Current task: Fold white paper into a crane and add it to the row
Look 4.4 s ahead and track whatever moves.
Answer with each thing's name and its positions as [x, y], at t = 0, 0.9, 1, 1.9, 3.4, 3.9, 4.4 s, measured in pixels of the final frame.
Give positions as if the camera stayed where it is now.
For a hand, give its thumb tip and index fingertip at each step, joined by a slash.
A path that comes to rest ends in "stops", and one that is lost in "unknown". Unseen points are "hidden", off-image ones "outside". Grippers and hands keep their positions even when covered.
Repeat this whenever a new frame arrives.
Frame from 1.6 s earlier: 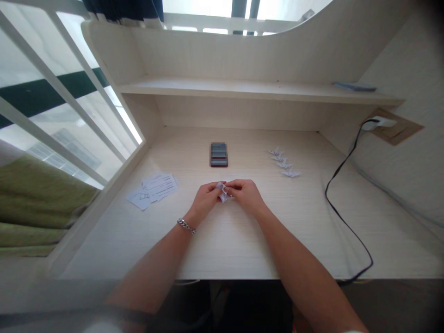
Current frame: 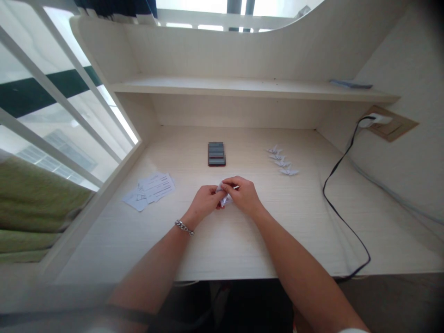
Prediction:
left hand: [226, 192]/[225, 201] [225, 190]/[225, 198] [226, 190]/[225, 198] [223, 190]/[224, 198] [223, 189]/[224, 180] stops

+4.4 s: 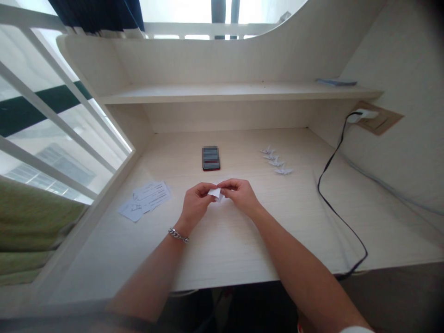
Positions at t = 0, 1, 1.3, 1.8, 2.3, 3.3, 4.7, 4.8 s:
left hand: [218, 198]/[217, 187] [214, 190]/[216, 186] [216, 192]/[217, 186] [217, 192]/[219, 188] [217, 191]/[219, 188] [217, 189]/[218, 188] [220, 192]/[221, 193] [221, 192]/[221, 194]

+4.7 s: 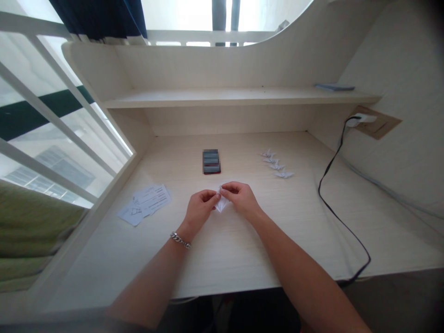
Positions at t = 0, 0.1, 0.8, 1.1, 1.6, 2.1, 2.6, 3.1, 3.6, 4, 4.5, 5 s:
left hand: [221, 196]/[221, 197] [222, 196]/[222, 198] [223, 198]/[222, 201] [224, 202]/[223, 204] [223, 202]/[223, 204] [223, 202]/[222, 204] [223, 200]/[223, 203] [220, 195]/[219, 193] [224, 199]/[219, 189] [224, 200]/[220, 188] [217, 196]/[216, 193] [217, 197]/[216, 194]
right hand: [221, 191]/[220, 189] [221, 193]/[221, 189] [224, 190]/[223, 189] [225, 195]/[223, 189] [223, 196]/[223, 188] [228, 184]/[226, 183] [222, 195]/[221, 191] [219, 194]/[221, 193] [220, 191]/[221, 190] [221, 191]/[221, 189] [220, 196]/[219, 193] [220, 199]/[218, 196]

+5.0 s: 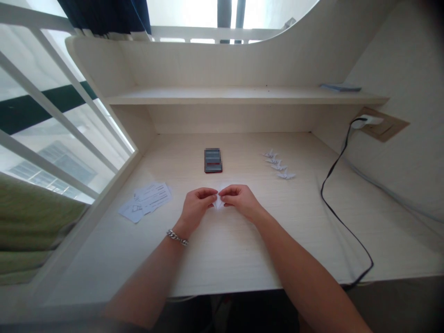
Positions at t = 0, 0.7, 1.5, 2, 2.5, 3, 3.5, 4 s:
partly folded white paper: [219, 200] [220, 193] [222, 191] [222, 195] [223, 193] [219, 194] stops
right hand: [221, 199]/[219, 195] [222, 192]/[227, 188] [222, 192]/[223, 187] [223, 189]/[224, 191] [226, 186]/[226, 188] [222, 191]/[222, 192] stops

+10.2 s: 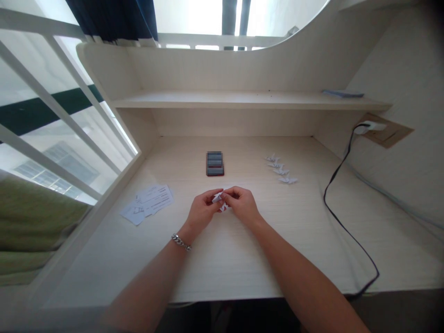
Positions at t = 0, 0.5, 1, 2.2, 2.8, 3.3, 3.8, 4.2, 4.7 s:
partly folded white paper: [221, 201] [221, 201] [219, 197] [213, 196] [213, 196] [214, 195] [218, 196] stops
left hand: [226, 201]/[224, 190] [226, 202]/[224, 193] [221, 196]/[220, 189] [216, 193]/[212, 186] [217, 193]/[213, 187] [218, 194]/[214, 187] [221, 198]/[220, 190] [221, 202]/[221, 190] [218, 202]/[221, 195]
right hand: [223, 195]/[222, 197] [222, 196]/[221, 195] [224, 194]/[224, 191] [218, 200]/[218, 207] [215, 209]/[218, 209] [215, 205]/[217, 209] [223, 194]/[225, 194] [225, 197]/[224, 193] [226, 198]/[223, 193]

